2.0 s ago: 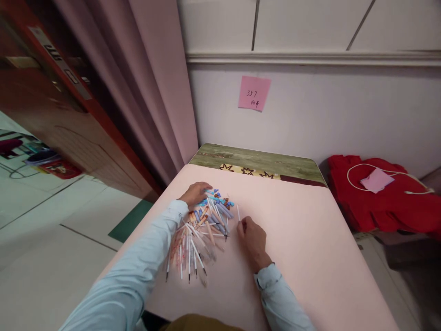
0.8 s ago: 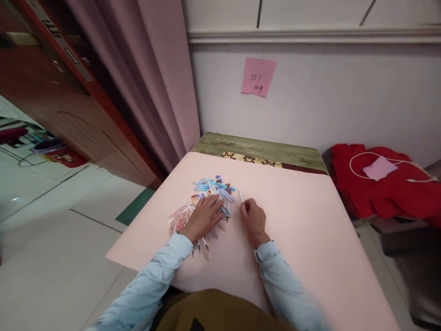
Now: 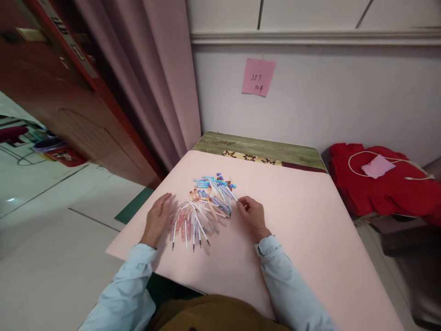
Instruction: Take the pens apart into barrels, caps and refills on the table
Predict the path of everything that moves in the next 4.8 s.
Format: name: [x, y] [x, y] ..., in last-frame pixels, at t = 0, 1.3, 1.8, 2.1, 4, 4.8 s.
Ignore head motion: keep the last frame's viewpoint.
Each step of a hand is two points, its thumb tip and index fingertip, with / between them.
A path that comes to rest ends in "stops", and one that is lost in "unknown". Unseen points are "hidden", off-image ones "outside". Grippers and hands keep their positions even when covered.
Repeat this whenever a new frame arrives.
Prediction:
white pen refill: [234, 197] [235, 196] [235, 195] [234, 196] [234, 190] [240, 187]
left hand: [173, 198]/[175, 193] [173, 215]/[167, 202] [165, 226]/[158, 214] [164, 227]/[156, 215] [161, 228]/[156, 213] [165, 226]/[159, 214]

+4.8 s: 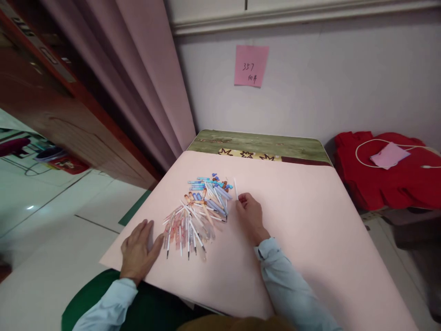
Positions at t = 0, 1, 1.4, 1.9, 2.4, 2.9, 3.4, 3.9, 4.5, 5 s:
white pen refill: [236, 189] [240, 195] [239, 196] [233, 198] [230, 202] [231, 205] [244, 206] [241, 202] [242, 193] [231, 205]
left hand: [158, 236]/[152, 223] [214, 216]/[217, 213] [224, 223]/[227, 224] [246, 247]/[248, 251] [247, 252]/[248, 255] [223, 219]/[226, 209] [220, 224]/[224, 215] [225, 212]/[233, 202] [224, 221]/[229, 216] [192, 206]/[195, 206]
right hand: [239, 203]/[237, 201] [236, 208]/[239, 214] [235, 209]/[239, 214] [234, 210]/[237, 214] [233, 211]/[236, 215] [238, 208]/[239, 209] [253, 199]/[255, 198] [239, 204]/[240, 203] [240, 203]/[239, 197] [234, 209]/[234, 211]

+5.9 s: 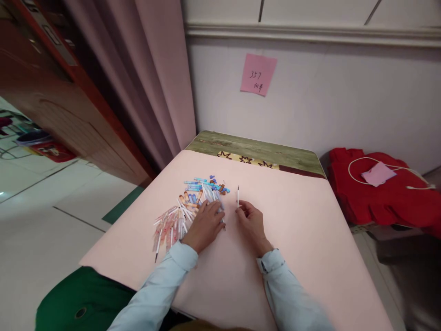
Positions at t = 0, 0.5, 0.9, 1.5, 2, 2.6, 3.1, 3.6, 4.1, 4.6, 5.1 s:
white pen refill: [238, 197] [231, 201] [230, 212] [233, 210] [231, 215] [231, 216] [232, 213] [248, 204] [243, 205] stops
translucent peach pen barrel: hidden hidden hidden hidden hidden hidden hidden [227, 200] [220, 190] [223, 194] [228, 195]
left hand: [223, 223]/[226, 217] [183, 204]/[182, 207] [181, 208]/[181, 210] [209, 218]/[209, 220] [201, 214]/[203, 214] [220, 217]/[222, 223] [223, 217]/[221, 222] [225, 196]/[223, 195] [213, 185]/[212, 187] [217, 188]/[215, 189] [225, 190]/[223, 192]
right hand: [238, 209]/[237, 203] [235, 213]/[235, 208] [241, 222]/[238, 215] [240, 223]/[239, 227] [238, 225]/[241, 227] [238, 225]/[240, 228] [242, 223]/[242, 225] [257, 216]/[254, 222] [256, 212]/[255, 224] [253, 211]/[254, 224] [249, 212]/[251, 215]

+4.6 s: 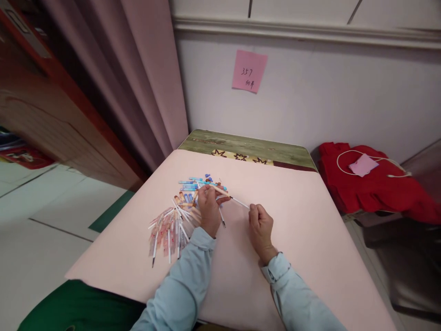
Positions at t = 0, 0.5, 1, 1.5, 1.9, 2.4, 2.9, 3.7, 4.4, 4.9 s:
white pen refill: [240, 202] [240, 201] [249, 205] [269, 196] [242, 203] [246, 211] [246, 211] [245, 211] [244, 211] [238, 213]
translucent peach pen barrel: [220, 191] [226, 192] [238, 199] [254, 201] [246, 219] [255, 213] [253, 217] [255, 215] [253, 216] [247, 219]
peach pen cap: hidden hidden hidden hidden hidden hidden hidden [193, 197] [200, 190] [222, 207]
left hand: [215, 185]/[213, 187] [223, 188]/[221, 189] [233, 193]/[231, 194] [250, 203]/[248, 204] [242, 198]/[242, 193] [244, 212]/[245, 213] [250, 223]/[250, 214] [192, 198]/[191, 199] [206, 195]/[205, 194] [224, 214]/[225, 208]
right hand: [252, 207]/[253, 219] [248, 208]/[250, 211] [247, 208]/[250, 207] [262, 200]/[258, 200] [245, 210]/[240, 212] [254, 212]/[253, 212] [252, 215]/[253, 213] [258, 209]/[255, 210] [249, 213]/[249, 215] [244, 216]/[246, 218]

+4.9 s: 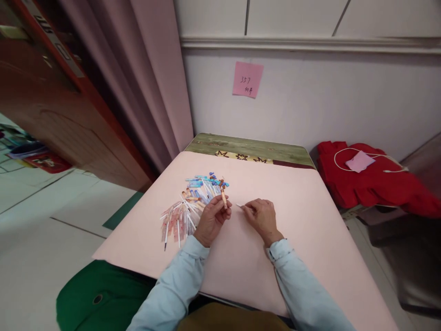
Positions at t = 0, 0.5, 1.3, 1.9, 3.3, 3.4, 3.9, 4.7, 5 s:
translucent peach pen barrel: [247, 210] [248, 210] [250, 211] [253, 213] [250, 209] [249, 208] [244, 206] [237, 204] [237, 204]
peach pen cap: [224, 197] [234, 207] [188, 194] [199, 201] [189, 172] [196, 176] [206, 178] [204, 179] [209, 179]
left hand: [225, 202]/[226, 198] [233, 208]/[236, 206] [190, 196]/[190, 193] [199, 204]/[199, 200] [187, 173]/[187, 163] [192, 174]/[192, 164] [206, 180]/[207, 171] [204, 179]/[202, 177] [207, 181]/[205, 178]
right hand: [244, 207]/[246, 210] [243, 198]/[241, 194] [254, 212]/[253, 209] [255, 212]/[254, 210] [254, 209]/[253, 208] [253, 205]/[252, 203] [224, 176]/[225, 179] [231, 163]/[232, 166] [223, 174]/[227, 174]

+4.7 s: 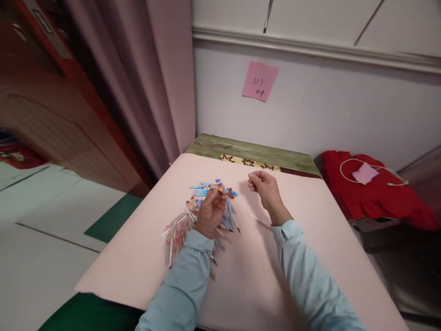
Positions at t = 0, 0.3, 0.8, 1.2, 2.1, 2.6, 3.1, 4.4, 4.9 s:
peach pen cap: [218, 189] [224, 189] [225, 190] [227, 192] [220, 190] [222, 191] [224, 191] [231, 195] [232, 195]
left hand: [217, 190]/[216, 187] [221, 191]/[219, 188] [226, 192]/[224, 190] [229, 193]/[227, 192] [216, 191]/[219, 189] [219, 193]/[221, 187] [220, 193]/[222, 188] [230, 196]/[231, 194] [230, 195]/[231, 193]
right hand: [248, 172]/[247, 175] [247, 187]/[247, 186] [236, 194]/[234, 194] [234, 194]/[235, 196] [247, 197]/[244, 198] [239, 189]/[239, 188] [249, 199]/[250, 202] [239, 197]/[236, 196] [247, 199]/[246, 196]

